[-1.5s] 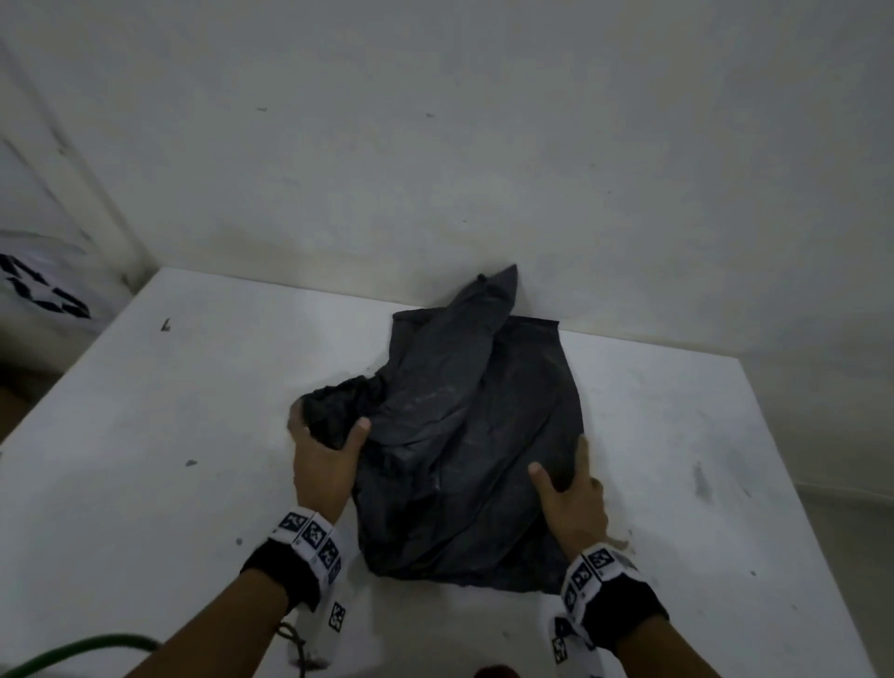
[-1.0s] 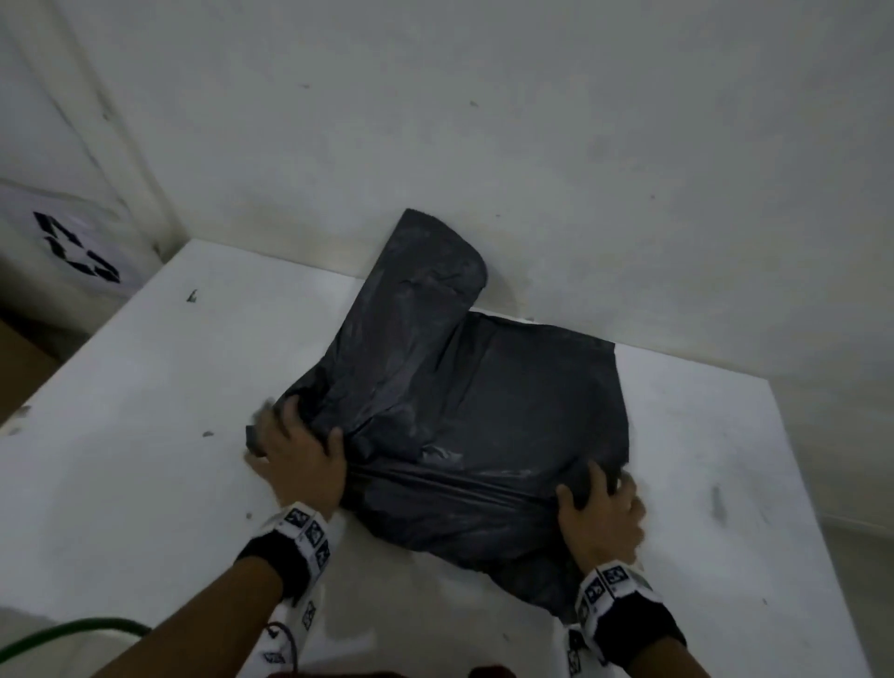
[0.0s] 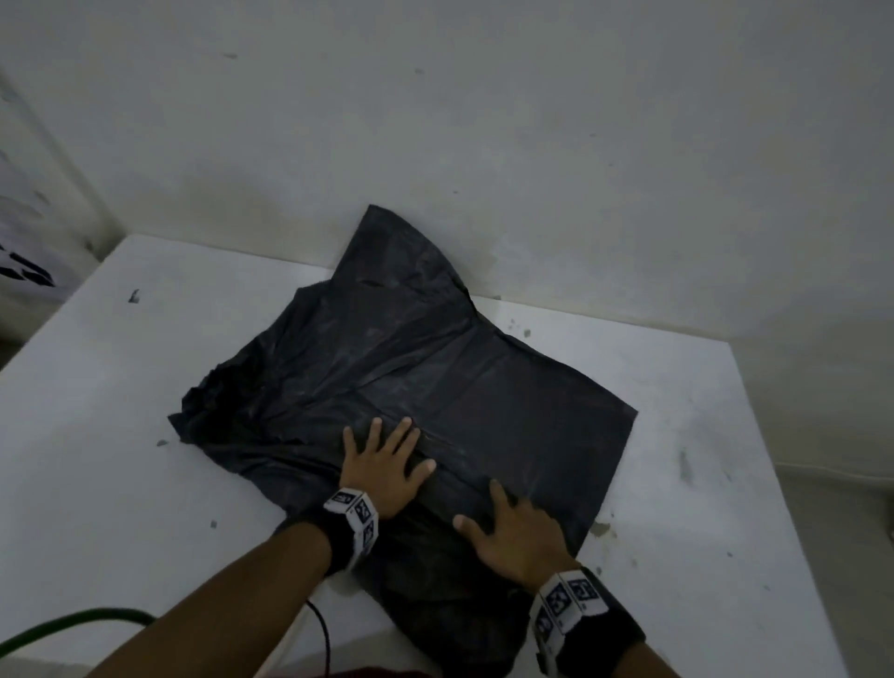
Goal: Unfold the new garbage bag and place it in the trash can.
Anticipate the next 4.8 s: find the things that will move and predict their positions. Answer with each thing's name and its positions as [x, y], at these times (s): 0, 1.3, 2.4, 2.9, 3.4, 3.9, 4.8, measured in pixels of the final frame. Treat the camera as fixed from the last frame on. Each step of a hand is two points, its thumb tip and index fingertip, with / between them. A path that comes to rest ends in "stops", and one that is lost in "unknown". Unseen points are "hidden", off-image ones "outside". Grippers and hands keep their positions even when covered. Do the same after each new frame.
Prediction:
black garbage bag: [419, 419] [376, 408] [427, 426] [473, 439] [471, 418] [478, 439] [420, 454]
left hand: [441, 461]/[420, 428] [479, 435]/[472, 453] [520, 432]/[515, 448] [448, 392]/[446, 419] [532, 448]/[513, 445] [304, 387]/[246, 412] [379, 450]/[340, 422]
right hand: [458, 516]/[496, 477] [470, 466]/[455, 469] [527, 439]/[522, 441] [587, 426]/[572, 419] [533, 426]/[534, 409] [636, 405]/[644, 412] [601, 472]/[629, 445]

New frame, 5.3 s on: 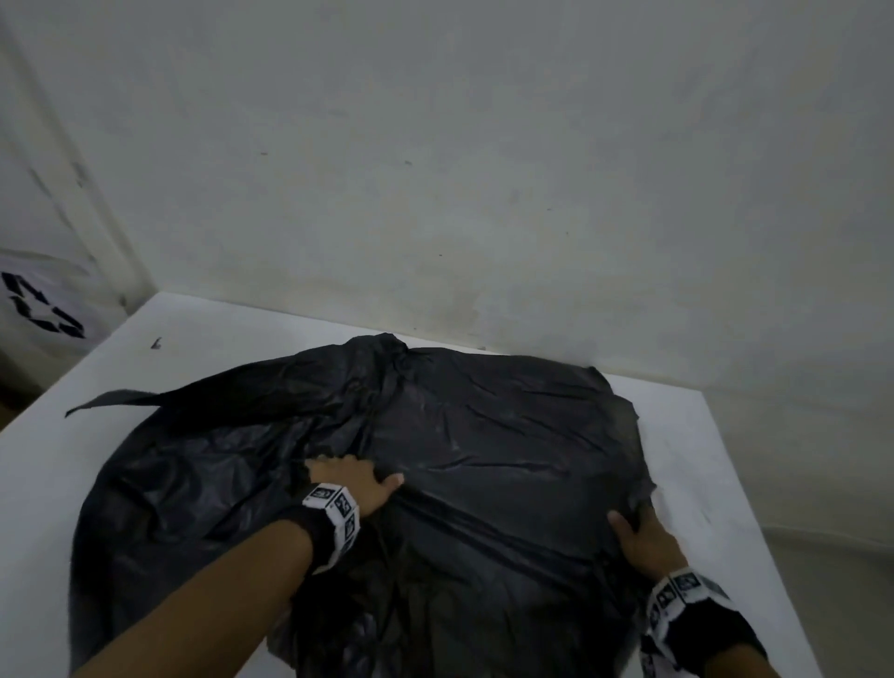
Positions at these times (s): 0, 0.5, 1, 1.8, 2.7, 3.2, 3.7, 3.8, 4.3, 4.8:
black garbage bag: [405, 503] [355, 469] [403, 454] [352, 441] [394, 402] [463, 403] [459, 429] [455, 432] [418, 460] [470, 422]
left hand: [404, 476]/[369, 462] [569, 419]/[550, 439] [491, 421]/[488, 452] [453, 335]/[478, 339] [471, 348]/[506, 364] [463, 330]/[493, 335] [454, 315]/[481, 336] [435, 316]/[454, 321] [422, 403]/[438, 419] [402, 274]/[458, 301]
right hand: [606, 513]/[636, 502] [568, 390]/[546, 390] [594, 428]/[585, 415] [624, 408]/[583, 374] [557, 359]/[541, 363] [595, 382]/[647, 380] [598, 365]/[609, 390] [602, 361]/[601, 405] [550, 492]/[561, 440] [627, 370]/[604, 403]

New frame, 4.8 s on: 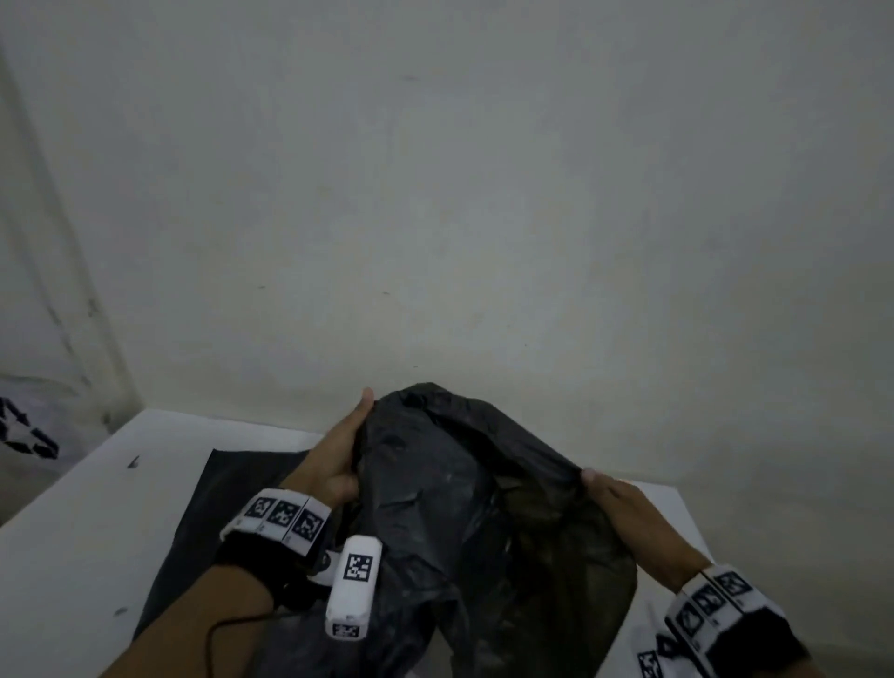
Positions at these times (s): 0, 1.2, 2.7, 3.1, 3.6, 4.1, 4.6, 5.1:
black garbage bag: [440, 531] [478, 436] [453, 534] [460, 489] [465, 511] [488, 503] [485, 505] [537, 383]
left hand: [376, 392]/[425, 414] [394, 330]/[428, 353] [389, 436]/[418, 466] [379, 442]/[417, 432] [397, 393]/[435, 424] [411, 453]/[406, 448] [381, 414]/[421, 449] [417, 270]/[477, 297]
right hand: [582, 471]/[567, 505] [658, 338]/[604, 343] [604, 480]/[551, 493] [685, 454]/[629, 454] [572, 569]/[588, 537] [713, 464]/[639, 449] [706, 470]/[612, 458] [846, 398]/[738, 376]

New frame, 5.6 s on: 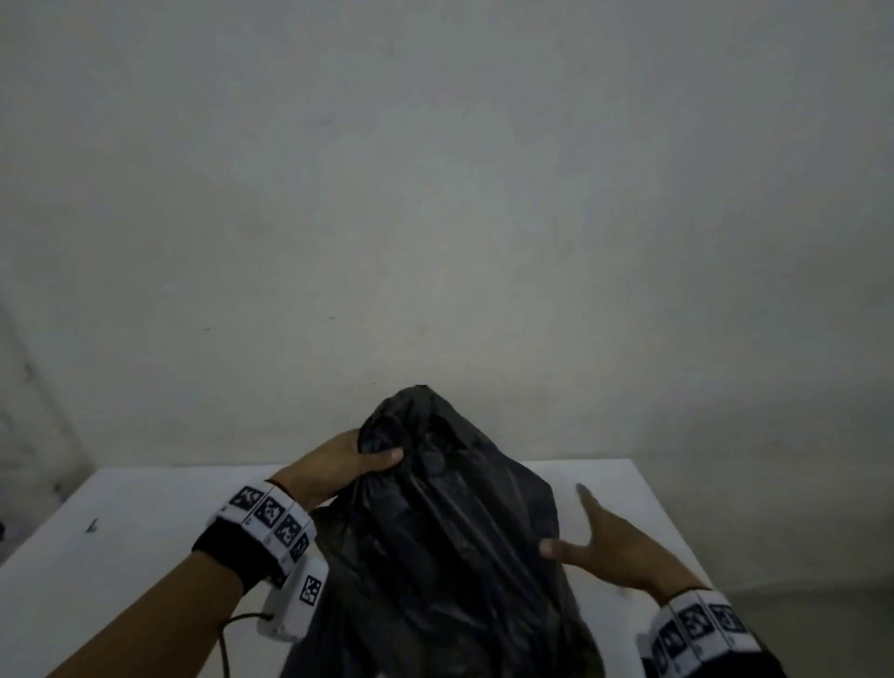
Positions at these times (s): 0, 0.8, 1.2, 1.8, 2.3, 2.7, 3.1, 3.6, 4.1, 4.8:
black garbage bag: [447, 545] [450, 552] [469, 513] [443, 573] [486, 553] outside outside outside outside [842, 556]
left hand: [410, 450]/[411, 436] [355, 496]/[387, 525] [357, 434]/[377, 449] [279, 465]/[320, 499] [289, 413]/[366, 439] [425, 547]/[469, 566] outside outside outside [766, 528]/[762, 532]
right hand: [533, 546]/[570, 491] [503, 535]/[505, 527] [620, 400]/[569, 417] [549, 520]/[532, 556] [706, 451]/[603, 457] [558, 647]/[549, 615] outside outside outside [828, 495]/[809, 489]

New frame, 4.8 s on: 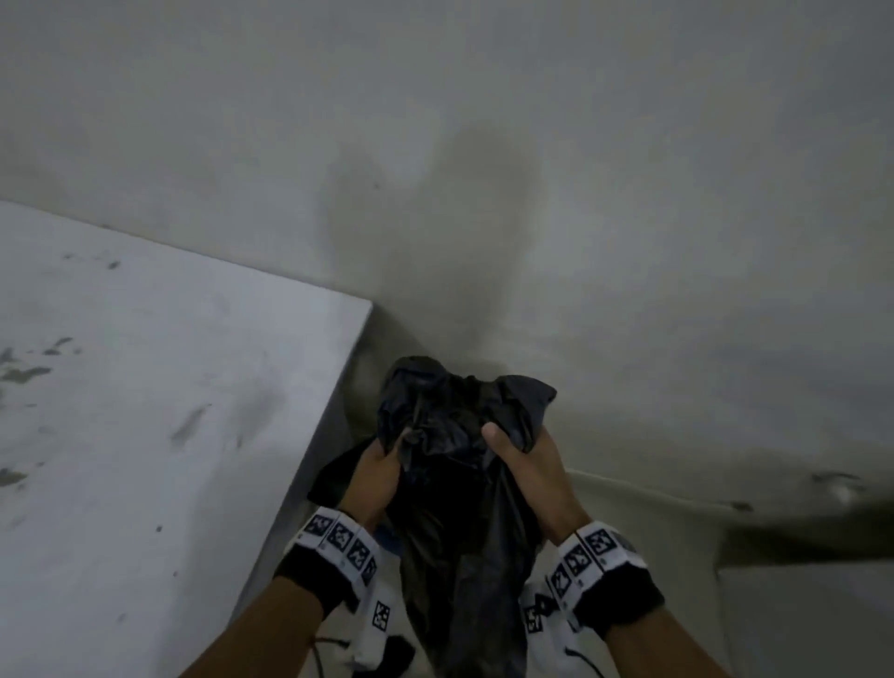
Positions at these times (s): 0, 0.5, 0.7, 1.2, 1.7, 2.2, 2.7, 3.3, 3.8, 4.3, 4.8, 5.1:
black garbage bag: [458, 496] [438, 493] [427, 507] [419, 514] [438, 514] [424, 512] [433, 532] [433, 536] [426, 531] [422, 534] [410, 526] [417, 513]
left hand: [407, 431]/[420, 433] [388, 451]/[384, 451] [380, 468]/[365, 465] [373, 475]/[365, 467] [406, 486]/[392, 470] [382, 495]/[373, 493] [389, 524]/[388, 523] [399, 514]/[396, 502] [382, 539]/[350, 521] [390, 549]/[389, 542] [423, 550]/[403, 558] [392, 537]/[387, 532]
right hand: [484, 424]/[490, 408] [446, 460]/[446, 432] [444, 472]/[445, 452] [431, 484]/[428, 474] [453, 492]/[454, 489] [456, 482]/[461, 461] [465, 514]/[483, 488] [482, 509]/[490, 494] [479, 523]/[495, 497] [483, 509]/[485, 493] [478, 496]/[478, 491] [478, 497]/[476, 491]

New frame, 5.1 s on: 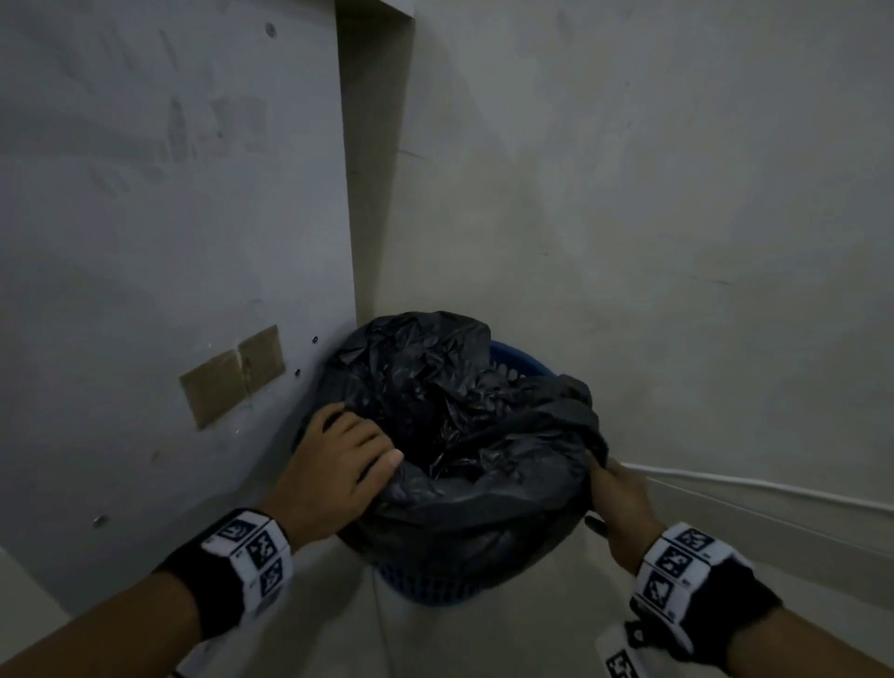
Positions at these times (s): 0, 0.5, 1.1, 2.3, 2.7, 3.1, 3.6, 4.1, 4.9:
black garbage bag: [454, 447] [458, 440] [470, 425] [483, 430] [483, 426] [479, 415] [469, 431] [474, 435] [467, 431]
left hand: [394, 442]/[387, 467] [476, 491]/[415, 514] [475, 466]/[469, 439] [406, 481]/[416, 439] [520, 492]/[493, 486] [497, 499]/[460, 481] [412, 446]/[410, 453] [489, 504]/[456, 496] [371, 417]/[387, 398]
right hand: [583, 448]/[578, 451] [611, 399]/[603, 420] [612, 415]/[582, 431] [618, 376]/[563, 391] [606, 374]/[544, 387] [616, 358]/[545, 376] [587, 419]/[546, 437] [607, 369]/[534, 410] [579, 477]/[570, 455]

